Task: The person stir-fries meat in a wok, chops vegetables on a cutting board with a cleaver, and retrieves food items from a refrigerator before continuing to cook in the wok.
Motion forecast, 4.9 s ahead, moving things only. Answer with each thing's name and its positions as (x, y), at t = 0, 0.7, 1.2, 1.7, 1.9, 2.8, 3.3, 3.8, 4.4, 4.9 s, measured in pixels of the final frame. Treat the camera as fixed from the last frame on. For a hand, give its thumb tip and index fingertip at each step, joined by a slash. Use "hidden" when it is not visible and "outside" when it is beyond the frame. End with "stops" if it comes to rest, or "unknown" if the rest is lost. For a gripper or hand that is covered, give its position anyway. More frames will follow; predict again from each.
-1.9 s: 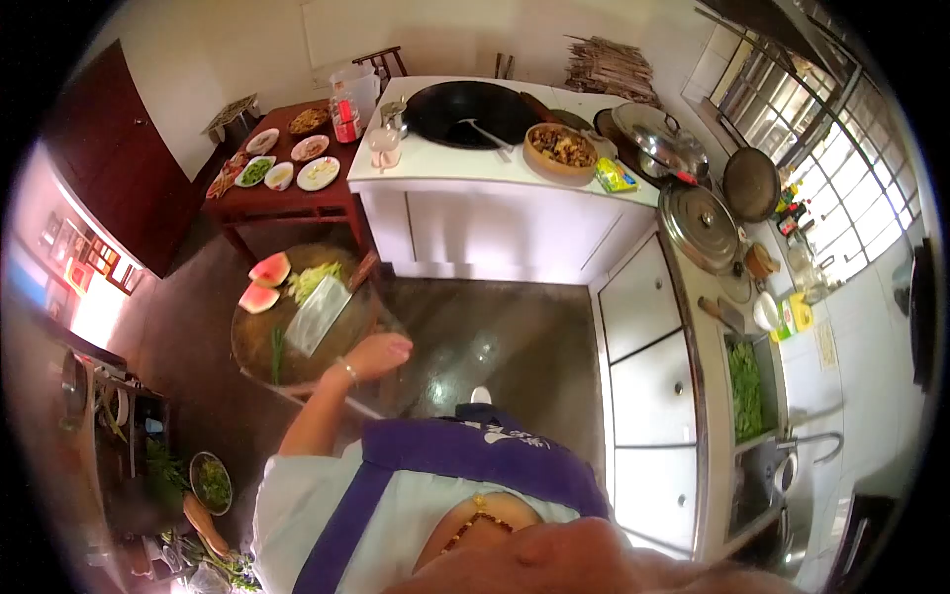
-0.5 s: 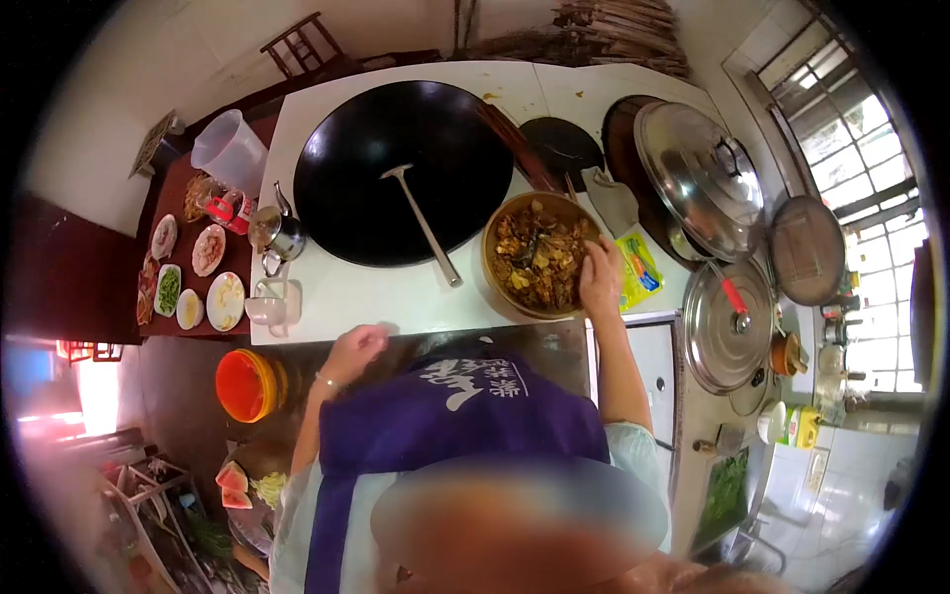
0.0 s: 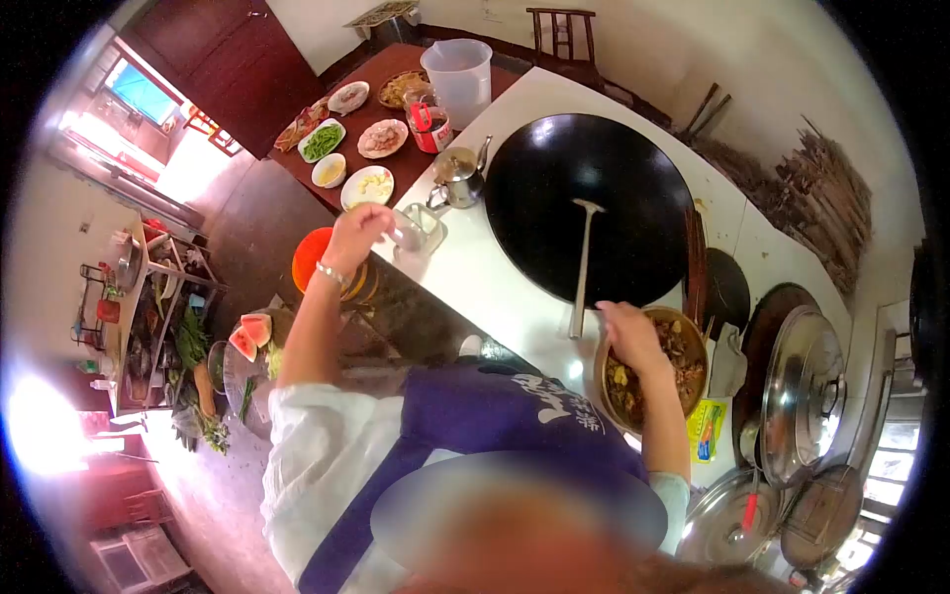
metal wok spatula: (585, 264) (624, 239) (666, 283) (671, 302) (675, 300) (692, 317) (690, 302) (647, 277) (586, 252) (563, 275)
steel oil pot: (457, 177) (460, 174) (460, 166) (509, 183) (530, 218) (527, 200) (544, 161) (480, 170) (459, 167) (457, 167)
left hand: (391, 218)/(396, 217) (431, 193)/(431, 200) (436, 165)/(433, 175) (479, 174)/(475, 184) (522, 199)/(510, 207) (533, 183)/(515, 187) (540, 147)/(528, 155) (451, 166)/(447, 161) (434, 178)/(430, 181) (348, 249)/(354, 258)
right hand: (614, 319)/(613, 308) (619, 246)/(620, 245) (691, 345)/(683, 343) (692, 389)/(686, 388) (697, 396)/(690, 390) (709, 425)/(703, 417) (717, 419)/(711, 408) (682, 366)/(677, 361) (591, 295)/(592, 301) (542, 329)/(544, 325)

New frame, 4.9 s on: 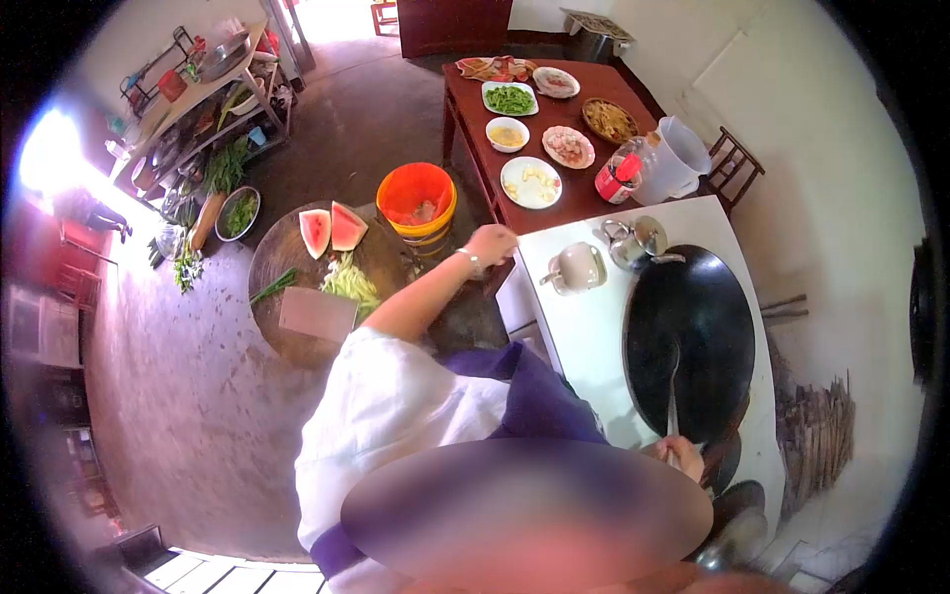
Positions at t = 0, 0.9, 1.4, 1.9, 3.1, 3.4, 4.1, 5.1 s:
metal wok spatula: (672, 401) (713, 355) (717, 331) (728, 390) (716, 487) (700, 477) (700, 421) (709, 366)
pink-rimmed plate: (568, 147) (568, 147) (564, 156) (596, 132) (678, 371) (672, 383) (629, 366) (577, 170)
sliced meat: (568, 147) (568, 147) (564, 152) (599, 125) (687, 366) (722, 388) (711, 372) (695, 316)
left hand: (517, 239)/(513, 249) (557, 154)/(557, 162) (565, 165)/(562, 166) (581, 145)/(583, 136) (655, 377)/(661, 366) (657, 383)/(660, 374) (606, 364)/(610, 357) (547, 174)/(557, 173)
right hand: (664, 445)/(668, 444) (750, 420)/(738, 423) (754, 397)/(740, 408) (742, 481)/(730, 478) (729, 566)/(717, 558) (680, 557)/(677, 550) (683, 452)/(682, 453) (721, 378)/(717, 381)

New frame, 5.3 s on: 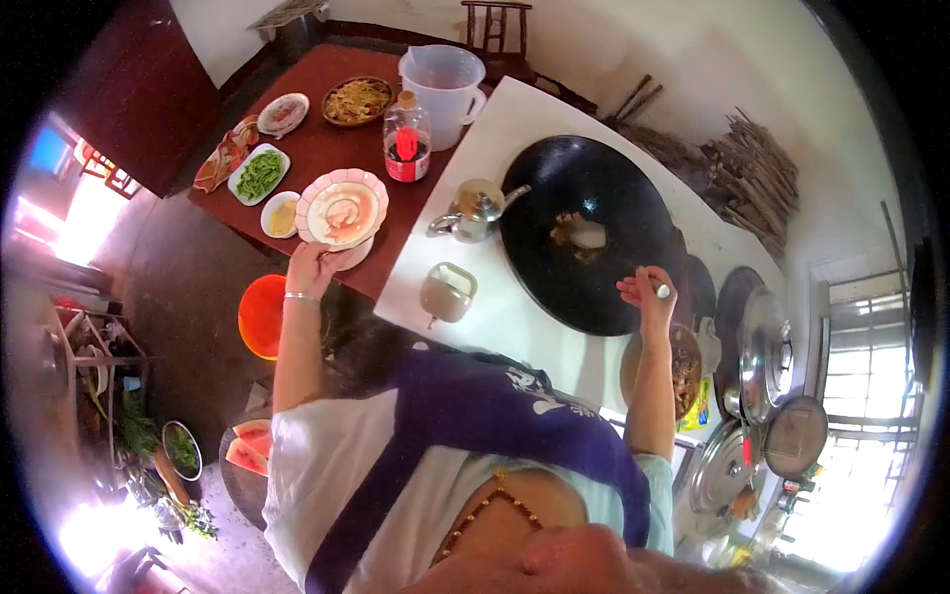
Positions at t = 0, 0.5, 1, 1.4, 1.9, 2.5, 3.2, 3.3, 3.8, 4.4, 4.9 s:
metal wok spatula: (620, 261) (609, 273) (611, 275) (603, 255) (615, 274) (623, 274) (586, 306) (589, 318) stops
pink-rimmed plate: (341, 209) (346, 169) stops
cleaver with wooden handle: (317, 509) (317, 509) (317, 509) (317, 509) (317, 509) (317, 509) (317, 509) (317, 509) (317, 509) (308, 533) (322, 520)
left hand: (325, 243)/(331, 228) (347, 196)/(349, 188) (347, 176)/(351, 177) (347, 188)/(347, 190) (319, 264)/(323, 263) (367, 381)/(369, 382) (421, 452)/(427, 450) (425, 464)/(430, 457) (358, 539)/(359, 536) (276, 536)/(265, 533) (268, 508)/(265, 507)
right hand: (640, 269)/(638, 271) (636, 276)/(634, 282) (636, 265)/(631, 275) (624, 266)/(620, 270) (638, 289)/(635, 291) (639, 297)/(639, 296) (607, 378)/(603, 374) (597, 385)/(592, 381) (415, 510)/(390, 504) (372, 543)/(347, 531) (366, 536)/(361, 524)

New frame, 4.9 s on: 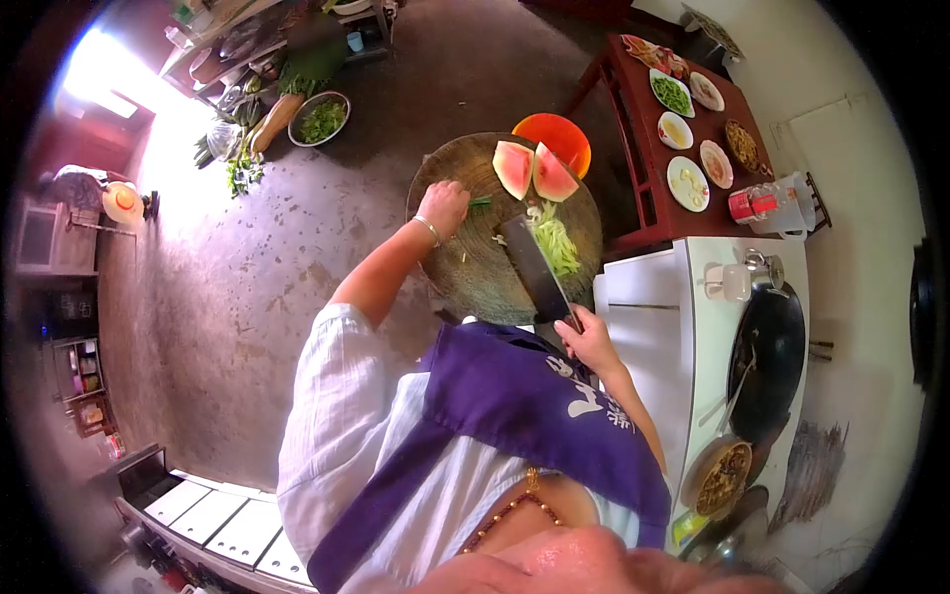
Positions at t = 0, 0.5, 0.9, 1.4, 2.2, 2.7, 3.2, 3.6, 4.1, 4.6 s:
cleaver with wooden handle: (536, 270) (549, 255) (583, 245) (550, 285) (577, 266) (549, 260) (519, 241) (479, 244) (423, 229) hidden
bunch of green onions: (469, 205) (482, 179) (462, 177) (462, 177) (462, 177) (462, 177) (462, 177) (462, 177) (462, 177) hidden
left hand: (463, 207)/(460, 203) (478, 184)/(479, 174) (469, 236)/(454, 231) (478, 249)/(470, 252) (533, 204)/(519, 205) (441, 276)/(442, 282) (427, 340)/(427, 340) (342, 342)/(345, 341) (264, 245)/(266, 240) (216, 268)/(215, 271)
right hand: (557, 325)/(559, 314) (560, 303)/(565, 309) (589, 300)/(590, 303) (585, 336)/(582, 324) (610, 313)/(606, 295) (586, 300)/(581, 289) (561, 294)/(551, 274) (524, 295)/(508, 278) (424, 171)/(424, 153) (372, 31)/(374, 22)

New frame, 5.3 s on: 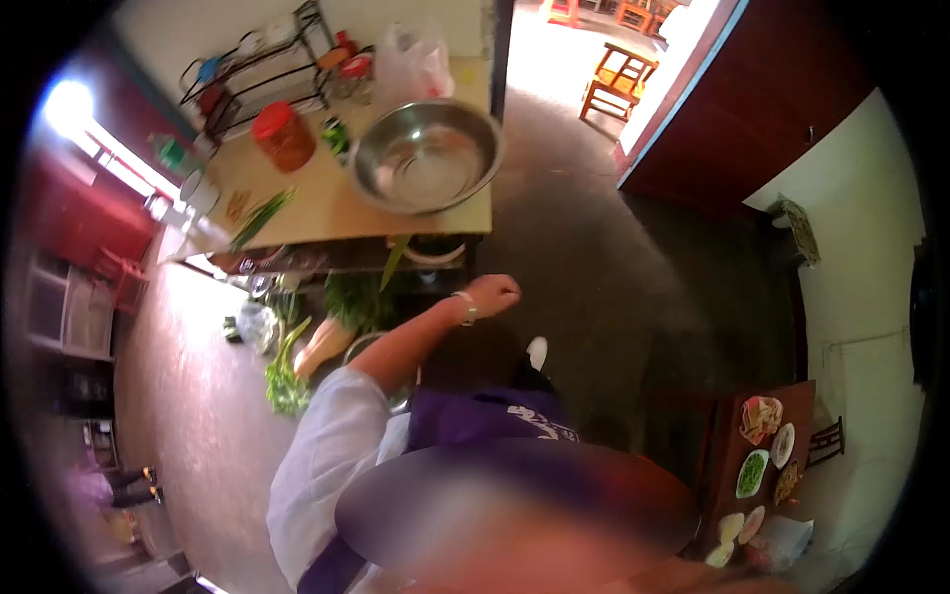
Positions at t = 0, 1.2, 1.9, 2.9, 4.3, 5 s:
left hand: (514, 301)/(513, 298) (586, 44)/(583, 46) (540, 13)/(536, 14) (569, 4)/(568, 4) (745, 77)/(745, 77) (790, 106)/(789, 107)
right hand: (585, 466)/(584, 464) (628, 109)/(631, 113) (606, 41)/(607, 46) (658, 36)/(658, 39) (767, 100)/(766, 101) (806, 139)/(807, 141)

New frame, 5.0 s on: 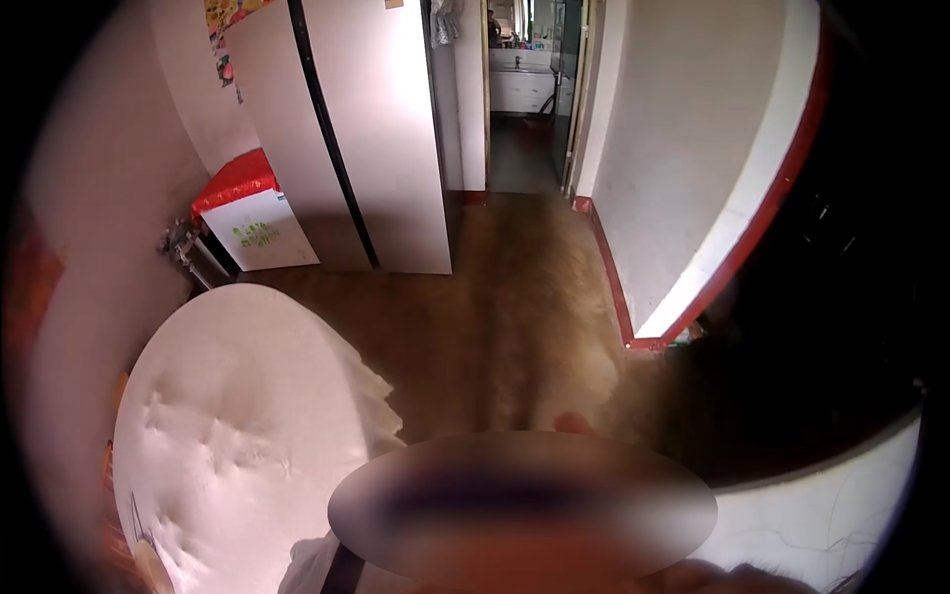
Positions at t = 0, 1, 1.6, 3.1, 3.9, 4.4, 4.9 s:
silver refrigerator door: (297, 148) (297, 148) (293, 116) (218, 141) (232, 146) (254, 170) (249, 189)
yellow and white food bag: hidden hidden hidden (312, 69) (299, 80) (297, 176) (292, 209)
left hand: (422, 467)/(420, 465) (329, 236)/(329, 240) (282, 214)/(284, 218) (215, 175)/(221, 176) (216, 176)/(221, 177) (229, 201)/(232, 204) (282, 207)/(290, 208)
right hand: (558, 435)/(561, 433) (336, 155)/(338, 146) (315, 124)/(323, 125) (304, 69)/(307, 71) (299, 78)/(303, 78) (297, 170)/(299, 176) (290, 206)/(294, 213)

